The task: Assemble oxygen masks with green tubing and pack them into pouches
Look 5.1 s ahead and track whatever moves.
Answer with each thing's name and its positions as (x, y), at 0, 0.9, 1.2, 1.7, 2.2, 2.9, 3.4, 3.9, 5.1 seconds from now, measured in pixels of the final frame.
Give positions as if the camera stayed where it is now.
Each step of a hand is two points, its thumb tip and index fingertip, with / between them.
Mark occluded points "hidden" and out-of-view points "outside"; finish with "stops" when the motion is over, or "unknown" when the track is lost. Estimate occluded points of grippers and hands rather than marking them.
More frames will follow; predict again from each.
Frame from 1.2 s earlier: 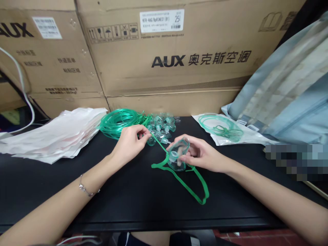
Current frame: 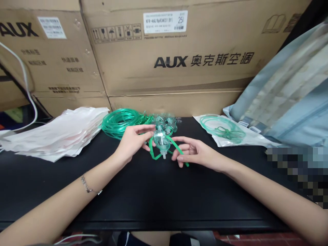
clear oxygen mask with green strap: (162, 143) (172, 154) (176, 149) (177, 147) (164, 133) (161, 153) (163, 151) (165, 148) (165, 148)
left hand: (156, 133)/(157, 127) (167, 149)/(171, 147) (171, 147)/(170, 143) (172, 146)/(172, 139) (171, 138)/(166, 130) (167, 156)/(162, 136) (166, 146)/(160, 145) (146, 152)/(146, 148) (147, 169)/(154, 154)
right hand: (177, 158)/(169, 139) (177, 150)/(172, 142) (178, 145)/(179, 138) (180, 143)/(171, 132) (185, 167)/(161, 145) (179, 145)/(176, 143) (176, 151)/(175, 150) (186, 153)/(184, 154) (190, 176)/(175, 164)

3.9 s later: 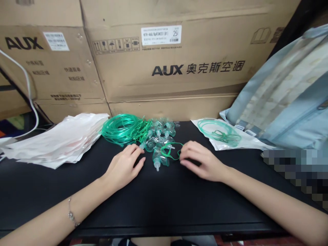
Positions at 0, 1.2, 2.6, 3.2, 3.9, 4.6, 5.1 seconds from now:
coil of green tubing: hidden hidden hidden hidden (120, 126) (123, 122) (111, 102)
left hand: (144, 157)/(145, 153) (146, 174)/(153, 160) unknown
right hand: (183, 158)/(181, 159) (187, 181)/(172, 169) unknown

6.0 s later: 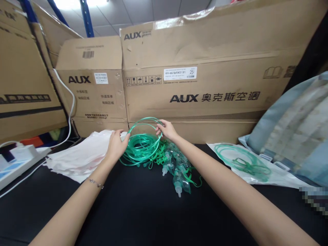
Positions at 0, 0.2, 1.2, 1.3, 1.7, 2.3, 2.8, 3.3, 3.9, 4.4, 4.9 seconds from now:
clear oxygen mask with green strap: (181, 182) (181, 182) (181, 182) (181, 182) (181, 182) (179, 181) (169, 179) (160, 151) (161, 156) (166, 162) (167, 163)
coil of green tubing: (144, 137) (142, 134) (152, 118) (164, 125) (230, 205) (229, 210) (230, 213) (220, 207) (223, 210) (220, 214) (220, 219)
left hand: (131, 134)/(128, 131) (132, 135)/(132, 136) (146, 134)/(146, 137) (155, 141)/(153, 145) (206, 206)/(200, 204) (186, 188)/(179, 176) (170, 191)/(169, 176) (164, 155)/(165, 144) (169, 157)/(165, 153) (175, 164)/(171, 159) (176, 166)/(171, 161)
right hand: (155, 124)/(154, 123) (157, 121)/(154, 118) (168, 112)/(166, 111) (180, 118)/(178, 116) (246, 181)/(242, 171) (258, 195)/(251, 190) (262, 200)/(251, 184) (249, 199)/(239, 189) (197, 190)/(187, 194) (191, 196)/(186, 199) (189, 191)/(182, 186)

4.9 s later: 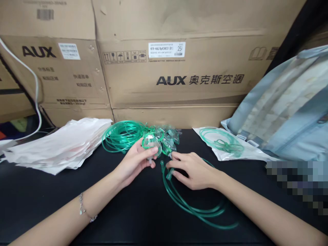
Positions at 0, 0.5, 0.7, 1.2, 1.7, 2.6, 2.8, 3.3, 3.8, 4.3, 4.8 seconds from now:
clear oxygen mask with green strap: (151, 146) (154, 141) (153, 141) (155, 143) (156, 147) (157, 141) (149, 139) (147, 137) (156, 148) (170, 169) (176, 170)
coil of green tubing: (199, 191) (197, 189) (198, 194) (196, 193) (197, 193) (198, 197) (197, 194) (197, 195) (200, 197) (205, 200) (209, 204)
left hand: (159, 148)/(155, 144) (155, 140)/(151, 133) (157, 141)/(149, 131) (162, 142)/(152, 137) (164, 146)/(154, 143) (166, 145)/(156, 129) (158, 141)/(152, 124) (155, 139)/(149, 122) (166, 158)/(158, 138) (173, 180)/(179, 157) (171, 181)/(183, 172)
right hand: (173, 171)/(167, 167) (176, 154)/(174, 158) (174, 155)/(175, 162) (171, 154)/(173, 163) (169, 158)/(173, 161) (170, 160)/(171, 157) (178, 160)/(177, 155) (183, 171)/(184, 161) (182, 161)/(179, 151) (179, 170)/(174, 162) (176, 155)/(168, 143)

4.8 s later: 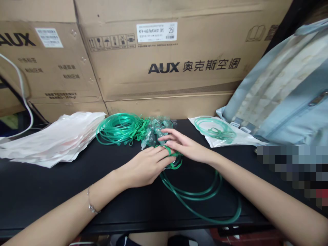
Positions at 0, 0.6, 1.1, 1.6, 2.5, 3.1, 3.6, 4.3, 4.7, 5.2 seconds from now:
clear oxygen mask with green strap: (168, 158) (168, 152) (161, 151) (161, 153) (162, 149) (166, 156) (160, 151) stops
coil of green tubing: (197, 185) (196, 181) (193, 181) (192, 180) (188, 180) (181, 180) stops
left hand: (164, 168)/(175, 159) (162, 162)/(170, 153) (162, 158)/(165, 144) (162, 159)/(167, 158) (161, 157)/(160, 141) (160, 166)/(166, 158) (141, 159)/(146, 146) (141, 176)/(150, 155) (141, 174)/(149, 158) (89, 127)/(81, 133)
right hand: (167, 143)/(161, 132) (175, 138)/(172, 138) (171, 152)/(164, 154) (172, 154)/(168, 153) (185, 149)/(182, 147) (183, 147)/(181, 145) (188, 155)/(178, 145) (190, 172)/(175, 162) (191, 172)/(176, 160) (191, 160)/(179, 151)

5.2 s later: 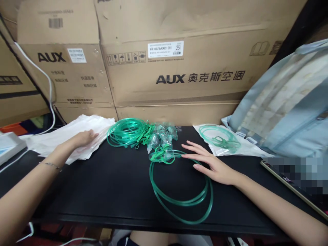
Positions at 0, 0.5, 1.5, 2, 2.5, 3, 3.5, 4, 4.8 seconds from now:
clear oxygen mask with green strap: (163, 154) (163, 154) (163, 154) (163, 154) (163, 154) (171, 166) (167, 165) (166, 164) (163, 150)
coil of green tubing: (181, 185) (181, 185) (181, 185) (181, 185) (181, 185) (187, 188) (183, 196) (179, 197) (177, 178)
white plastic pouch: (73, 134) (84, 117) (159, 121) (164, 128) (192, 116) (182, 126) (182, 125) (179, 126) (177, 126)
left hand: (102, 130)/(95, 134) (99, 119)/(95, 119) (149, 135)/(152, 138) (149, 135)/(151, 137) (156, 138)/(154, 137) (174, 166)/(165, 162) (160, 164)/(157, 160) (155, 163)/(159, 160) (158, 147)/(157, 147)
right hand: (193, 166)/(182, 157) (192, 165)/(182, 154) (190, 142)/(181, 135) (188, 148)/(175, 141) (207, 125)/(198, 118) (194, 136)/(188, 133) (195, 136)/(187, 129) (192, 138)/(184, 128) (184, 140)/(179, 135)

